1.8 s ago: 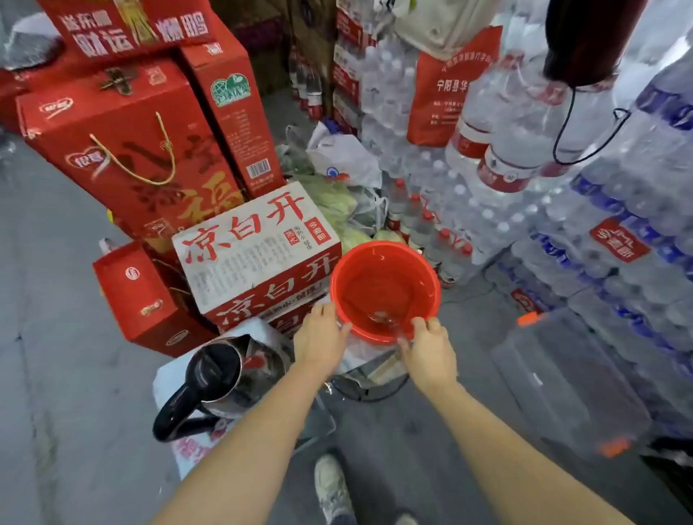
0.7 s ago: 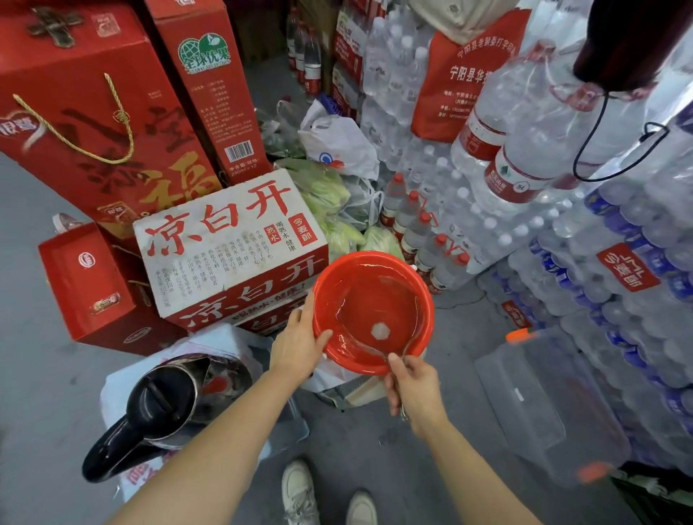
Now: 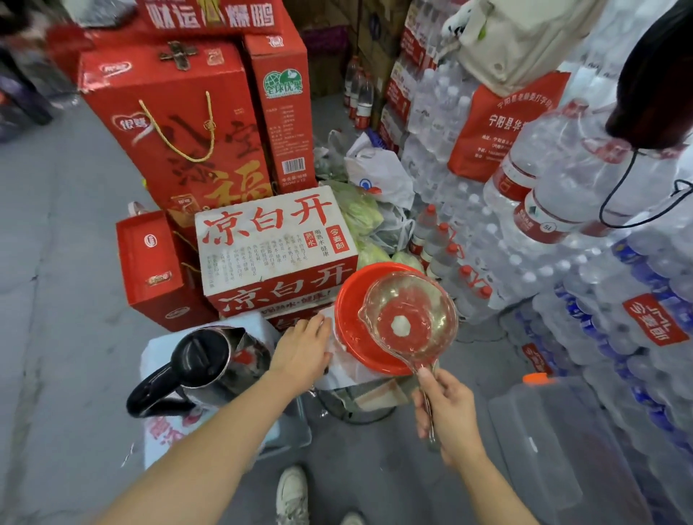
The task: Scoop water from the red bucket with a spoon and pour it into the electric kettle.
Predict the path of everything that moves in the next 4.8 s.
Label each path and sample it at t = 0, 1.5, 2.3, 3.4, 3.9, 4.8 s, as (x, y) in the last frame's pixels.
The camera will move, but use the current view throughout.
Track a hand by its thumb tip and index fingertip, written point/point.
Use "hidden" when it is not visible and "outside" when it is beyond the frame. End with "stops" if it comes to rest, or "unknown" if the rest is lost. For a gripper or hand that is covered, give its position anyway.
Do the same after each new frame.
clear plastic water ladle: (409, 324) (372, 341) (297, 346) (213, 355) (219, 345) (216, 334)
steel electric kettle with black lid and handle: (214, 369) (215, 375) (209, 375) (181, 384) stops
left hand: (331, 349)/(328, 315) (196, 393)/(175, 373) (188, 393)/(170, 356) (145, 408)/(117, 349) stops
right hand: (421, 368)/(417, 386) (393, 385)/(386, 398) (326, 397)/(321, 409) (249, 406)/(253, 425) (255, 392)/(254, 413) (254, 385)/(255, 405)

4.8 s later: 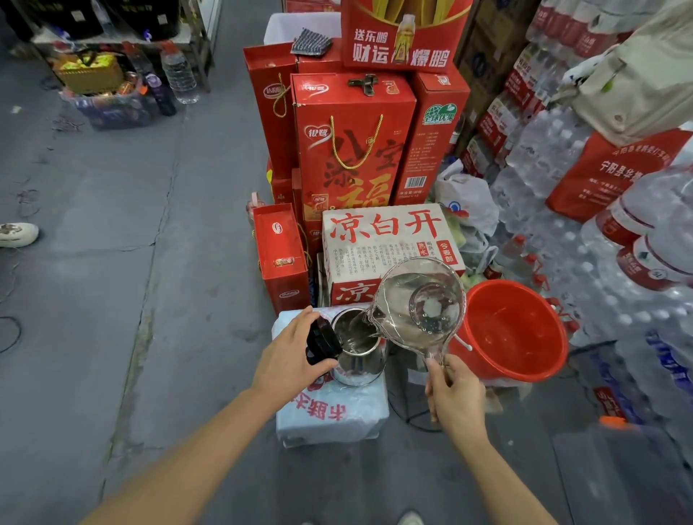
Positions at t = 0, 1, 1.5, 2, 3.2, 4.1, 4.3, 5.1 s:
clear plastic water ladle: (420, 311) (400, 303) (378, 309) (519, 318) (535, 333) (443, 318) (427, 316) (422, 307)
steel electric kettle with black lid and handle: (354, 347) (354, 348) (356, 351) (366, 347) (379, 345) (361, 350) (357, 351) (354, 351)
left hand: (339, 360)/(319, 311) (339, 361)/(319, 311) (338, 359)/(319, 312) (340, 353)/(321, 313) (344, 354)/(332, 312) (346, 356)/(324, 306) (347, 355)/(325, 306) (349, 350)/(328, 301)
right hand: (430, 359)/(431, 375) (412, 366)/(424, 365) (405, 381)/(409, 366) (526, 361)/(548, 335) (549, 370)/(552, 361) (458, 373)/(460, 343) (441, 370)/(448, 342) (432, 360)/(447, 330)

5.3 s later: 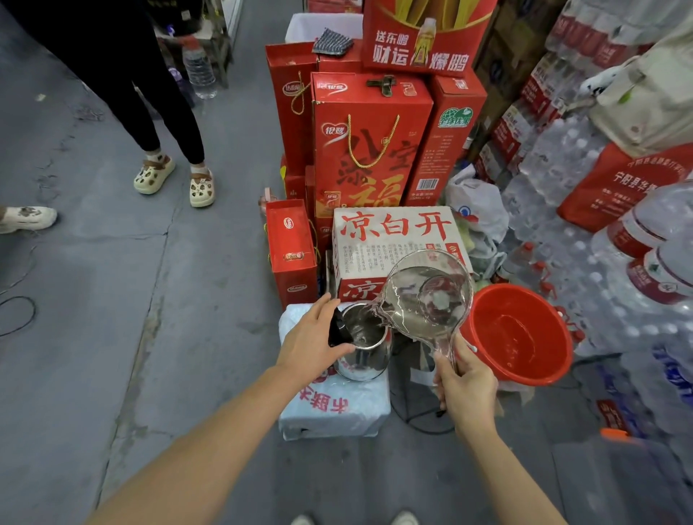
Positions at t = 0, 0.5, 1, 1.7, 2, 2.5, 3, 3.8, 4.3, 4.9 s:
clear plastic water ladle: (427, 301) (420, 296) (409, 295) (448, 303) (544, 335) (506, 336) (531, 340) (446, 312) (422, 302) (419, 292)
steel electric kettle with black lid and handle: (361, 343) (360, 343) (362, 343) (370, 344) (374, 342) (381, 339) (382, 340) (371, 343) (365, 343) (364, 342)
right hand: (438, 354)/(455, 323) (437, 346)/(456, 314) (423, 358)/(434, 321) (459, 355)/(491, 320) (552, 367)/(573, 336) (526, 358)/(524, 337) (551, 377)/(566, 359) (465, 369)/(484, 328) (440, 352)/(462, 312) (438, 343)/(460, 301)

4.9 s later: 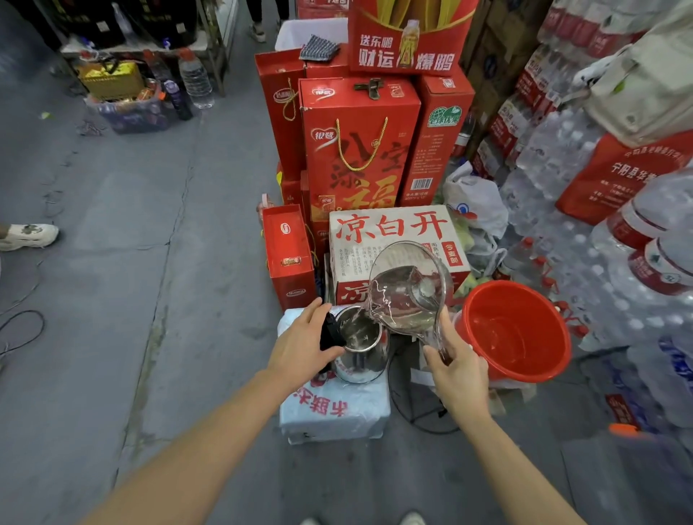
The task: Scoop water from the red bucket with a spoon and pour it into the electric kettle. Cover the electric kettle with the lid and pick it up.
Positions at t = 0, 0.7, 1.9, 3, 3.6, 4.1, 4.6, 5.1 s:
clear plastic water ladle: (409, 293) (406, 303) (509, 339) (499, 344) (499, 344) (499, 344) (499, 344) hidden
steel electric kettle with black lid and handle: (356, 345) (359, 347) (373, 343) (359, 337) (354, 336) (353, 337) (385, 342) (542, 394)
left hand: (344, 346)/(329, 301) (348, 344)/(332, 300) (350, 344)/(337, 300) (346, 344)/(364, 308) (337, 353)/(327, 338) (338, 357)/(332, 329) (366, 352)/(363, 315) (518, 378)/(525, 320)
right hand: (429, 343)/(449, 301) (422, 354)/(447, 315) (511, 359)/(512, 362) (368, 320)/(391, 317) (372, 327)/(389, 316) (378, 341)/(389, 322) (415, 353)/(428, 329) (585, 439)/(626, 410)

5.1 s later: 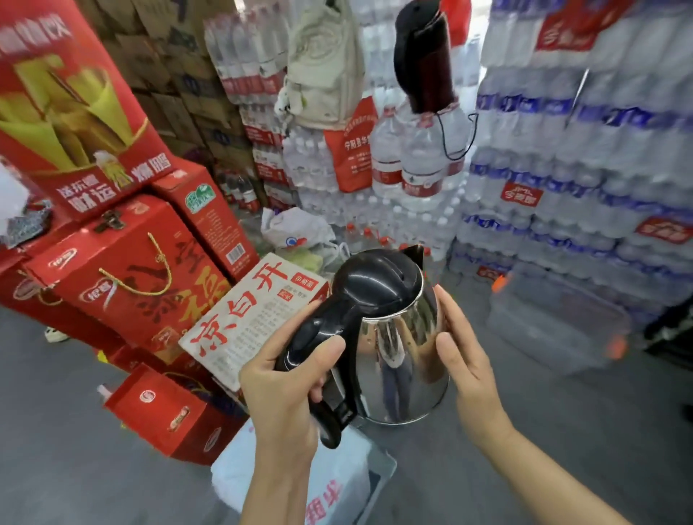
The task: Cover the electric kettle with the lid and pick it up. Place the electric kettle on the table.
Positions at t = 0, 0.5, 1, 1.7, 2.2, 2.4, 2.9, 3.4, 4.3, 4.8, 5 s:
steel electric kettle with black lid and handle: (381, 336) outside hidden hidden hidden hidden hidden hidden hidden hidden hidden
left hand: (346, 347)/(317, 305) outside/(660, 266) unknown
right hand: (432, 332)/(435, 291) outside unknown

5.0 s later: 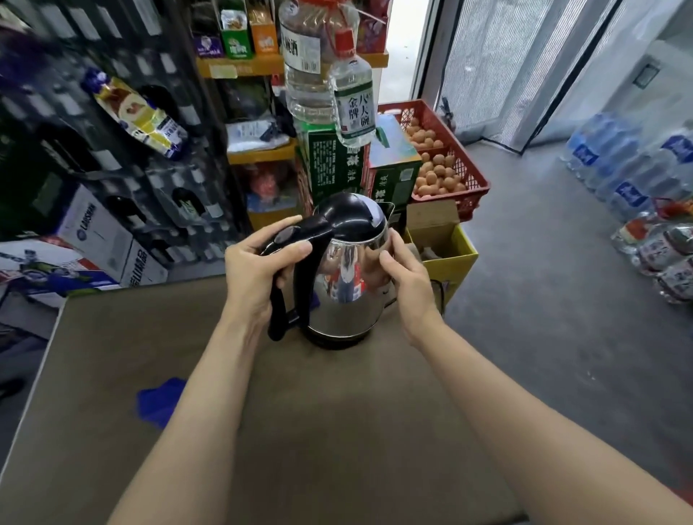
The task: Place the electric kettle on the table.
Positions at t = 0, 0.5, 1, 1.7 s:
steel electric kettle with black lid and handle: (340, 267) (329, 266) (332, 272) (334, 284)
left hand: (310, 244)/(300, 217) (293, 251)/(283, 222) (295, 260)/(294, 227) (288, 269)/(288, 255)
right hand: (382, 256)/(388, 231) (360, 252)/(372, 226) (359, 275)/(381, 241) (355, 296)/(367, 257)

